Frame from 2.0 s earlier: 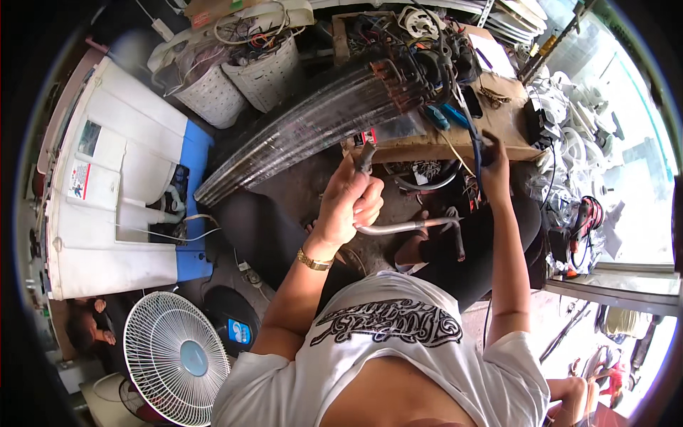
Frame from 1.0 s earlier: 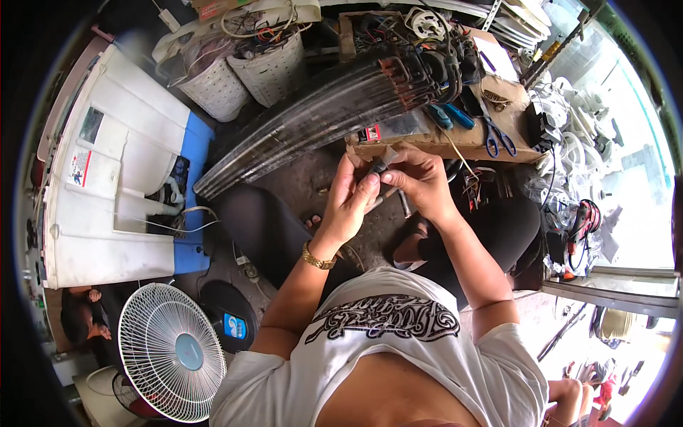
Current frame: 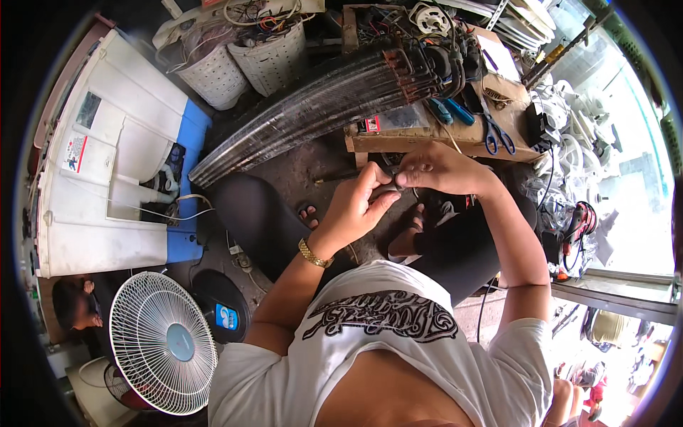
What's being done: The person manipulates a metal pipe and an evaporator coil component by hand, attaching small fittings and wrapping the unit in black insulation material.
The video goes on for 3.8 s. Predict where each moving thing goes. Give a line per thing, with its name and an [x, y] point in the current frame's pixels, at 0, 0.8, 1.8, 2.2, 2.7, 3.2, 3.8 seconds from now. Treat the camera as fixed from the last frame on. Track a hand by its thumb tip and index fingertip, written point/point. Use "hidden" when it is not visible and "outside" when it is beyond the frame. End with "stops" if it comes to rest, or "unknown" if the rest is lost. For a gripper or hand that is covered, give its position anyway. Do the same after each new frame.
bent silver metal pipe: [384, 189] [377, 178] [331, 206] [343, 187] [358, 197] [353, 160] [369, 139]
strip of dark wrapping tape: [396, 176] [411, 143] [429, 178] hidden hidden hidden hidden
band of black tape: hidden hidden [362, 205] [374, 185] [390, 202] [378, 167] [382, 160]
left hand: [393, 194]/[381, 186] [387, 174]/[377, 162] [285, 134]/[309, 123] [272, 121]/[304, 107] [310, 119]/[333, 121] [287, 124]/[299, 109] [373, 159]/[375, 136]
right hand: [403, 176]/[404, 177] [435, 127]/[424, 121] [419, 183]/[421, 164] [409, 186]/[400, 188] [389, 212]/[399, 200] [405, 185]/[401, 171] [406, 178]/[381, 186]

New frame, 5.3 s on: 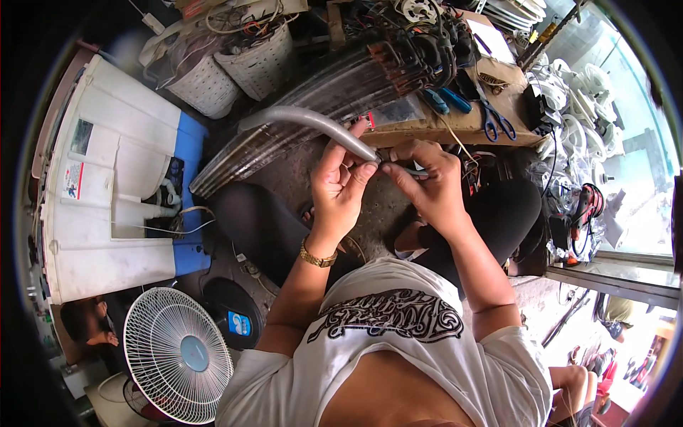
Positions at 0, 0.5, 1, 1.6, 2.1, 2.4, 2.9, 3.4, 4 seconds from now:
bent silver metal pipe: [354, 144] [337, 155] [342, 153] [362, 157] [361, 154] [355, 159] [387, 154] [381, 163] [456, 137]
band of black tape: [383, 156] [368, 138] [374, 142] [384, 161] [367, 178] [371, 170] [388, 179] [406, 174] hidden
left hand: [375, 165]/[361, 125] [356, 163]/[349, 148] [369, 152]/[363, 149] [374, 161]/[376, 153] [348, 151]/[373, 148] [340, 148]/[367, 144] [388, 164]/[392, 150] [397, 178]/[389, 176] [292, 179]/[294, 164]
right hand: [389, 172]/[399, 161] [415, 138]/[389, 135] [405, 173]/[383, 146] [397, 181]/[397, 161] [371, 180]/[374, 171] [387, 165]/[371, 160] [382, 184]/[376, 183] [405, 188]/[405, 183] [462, 184]/[449, 189]

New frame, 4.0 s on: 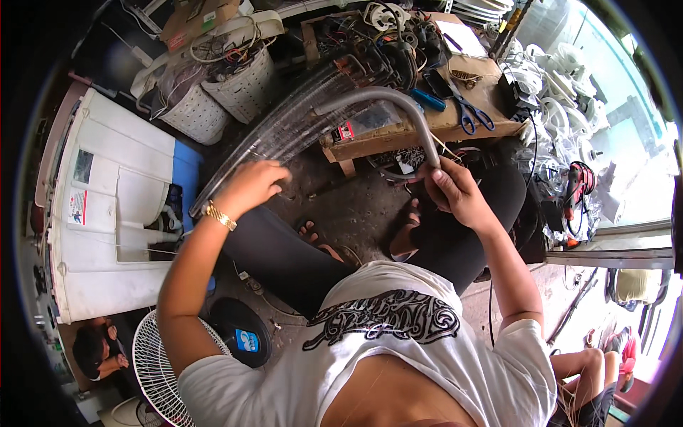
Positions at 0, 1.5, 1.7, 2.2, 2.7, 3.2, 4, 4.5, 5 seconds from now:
bent silver metal pipe: [423, 130] [421, 151] [417, 156] [375, 160] [402, 135] [390, 147] [391, 153] [403, 193] [389, 162]
left hand: [282, 189]/[283, 175] [350, 143]/[342, 183] [336, 140]/[332, 185] [343, 111]/[364, 84] [301, 88]/[314, 89] [295, 90]/[304, 94] [383, 164]/[368, 150] [385, 211]/[357, 206] [359, 179]/[353, 165]
right hand: [433, 173]/[423, 180] [452, 174]/[454, 183] [447, 181]/[443, 198] [410, 192]/[416, 215] [399, 178]/[394, 191] [401, 177]/[402, 184] [409, 165]/[422, 155] [429, 205]/[437, 189] [429, 188]/[442, 181]

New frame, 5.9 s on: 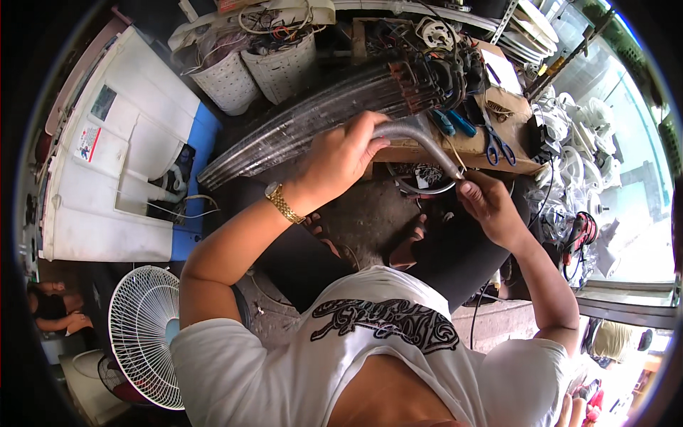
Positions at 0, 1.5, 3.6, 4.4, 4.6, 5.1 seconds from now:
bent silver metal pipe: [431, 147] [369, 173] [357, 190] stops
copper pipe with brass fitting: hidden hidden [379, 183] [376, 205] [388, 201] [388, 181]
left hand: [381, 143]/[382, 127] [396, 156]/[404, 148] [390, 251]/[391, 243] [392, 261]/[391, 254] [383, 237]/[383, 230] [383, 212]/[382, 204]
right hand: [460, 183]/[461, 197] [470, 140]/[461, 136] [406, 190]/[407, 203] [398, 218]/[398, 233] [405, 211]/[405, 226] [404, 213]/[412, 229]

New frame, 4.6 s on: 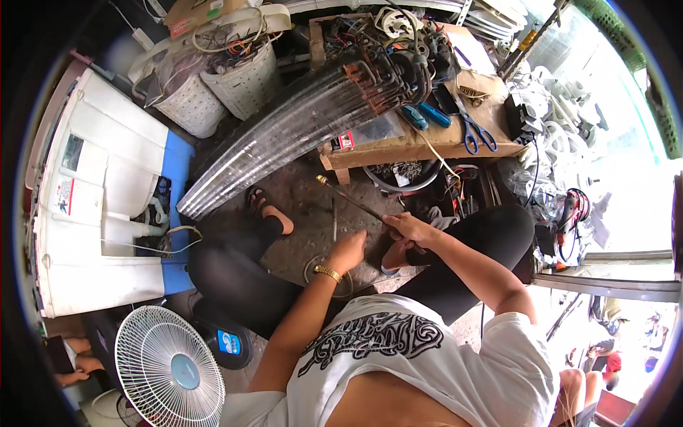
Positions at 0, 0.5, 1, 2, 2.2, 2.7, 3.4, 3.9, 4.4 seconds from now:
copper pipe with brass fitting: [365, 209] [361, 190] [348, 195] [260, 139] [254, 144] [275, 146] [251, 128] [258, 120] [267, 111]
left hand: [366, 245]/[365, 238] [361, 221]/[359, 212] [332, 189]/[355, 177] [251, 130]/[265, 119] [247, 136]/[259, 125] [275, 137]/[282, 132] [242, 117]/[254, 111] [251, 113]/[263, 104] [260, 108]/[274, 106]
right hand: [384, 217]/[386, 233] [382, 221]/[392, 237] [369, 228]/[379, 246] [494, 181]/[489, 182] [490, 169]/[484, 171] [481, 145]/[480, 142] [481, 101]/[480, 100] [464, 58]/[465, 54] [456, 32]/[453, 24]

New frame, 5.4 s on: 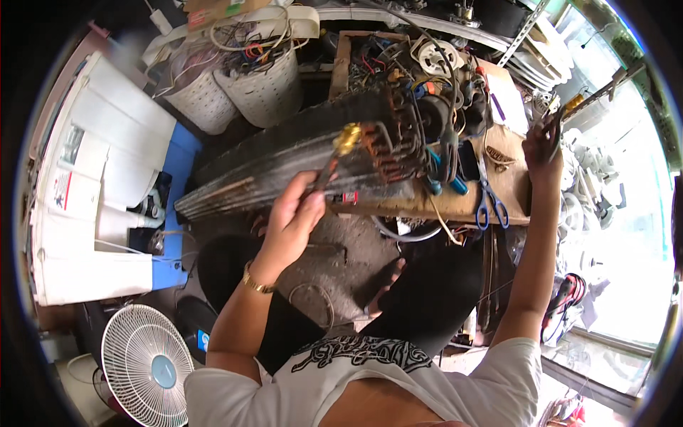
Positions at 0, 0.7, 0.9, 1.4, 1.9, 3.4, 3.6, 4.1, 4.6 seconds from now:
bent silver metal pipe: [318, 246] [318, 246] [318, 246] [318, 246] [318, 246] [314, 248] [318, 252] [314, 273] [301, 275]
copper pipe with brass fitting: [318, 187] [357, 253] [358, 253] [367, 250] [365, 246] [347, 274] stops
dark cutting pliers: [553, 133] [408, 260] [409, 256] [409, 250] [426, 246] hidden hidden hidden hidden
left hand: [317, 197]/[326, 182] [355, 266]/[355, 250] [359, 266]/[360, 248] [363, 261]/[366, 242] [364, 255]/[362, 244] [300, 236]/[287, 234] [296, 240]/[288, 234] [284, 239]/[290, 243] [287, 268]/[304, 272]
right hand: [546, 123]/[540, 118] [399, 285]/[398, 239] [402, 276]/[400, 234] [402, 261]/[400, 235] [421, 255]/[420, 234] [357, 274]/[364, 271] [359, 271]/[366, 261] [348, 269]/[350, 277] [341, 288]/[336, 294]

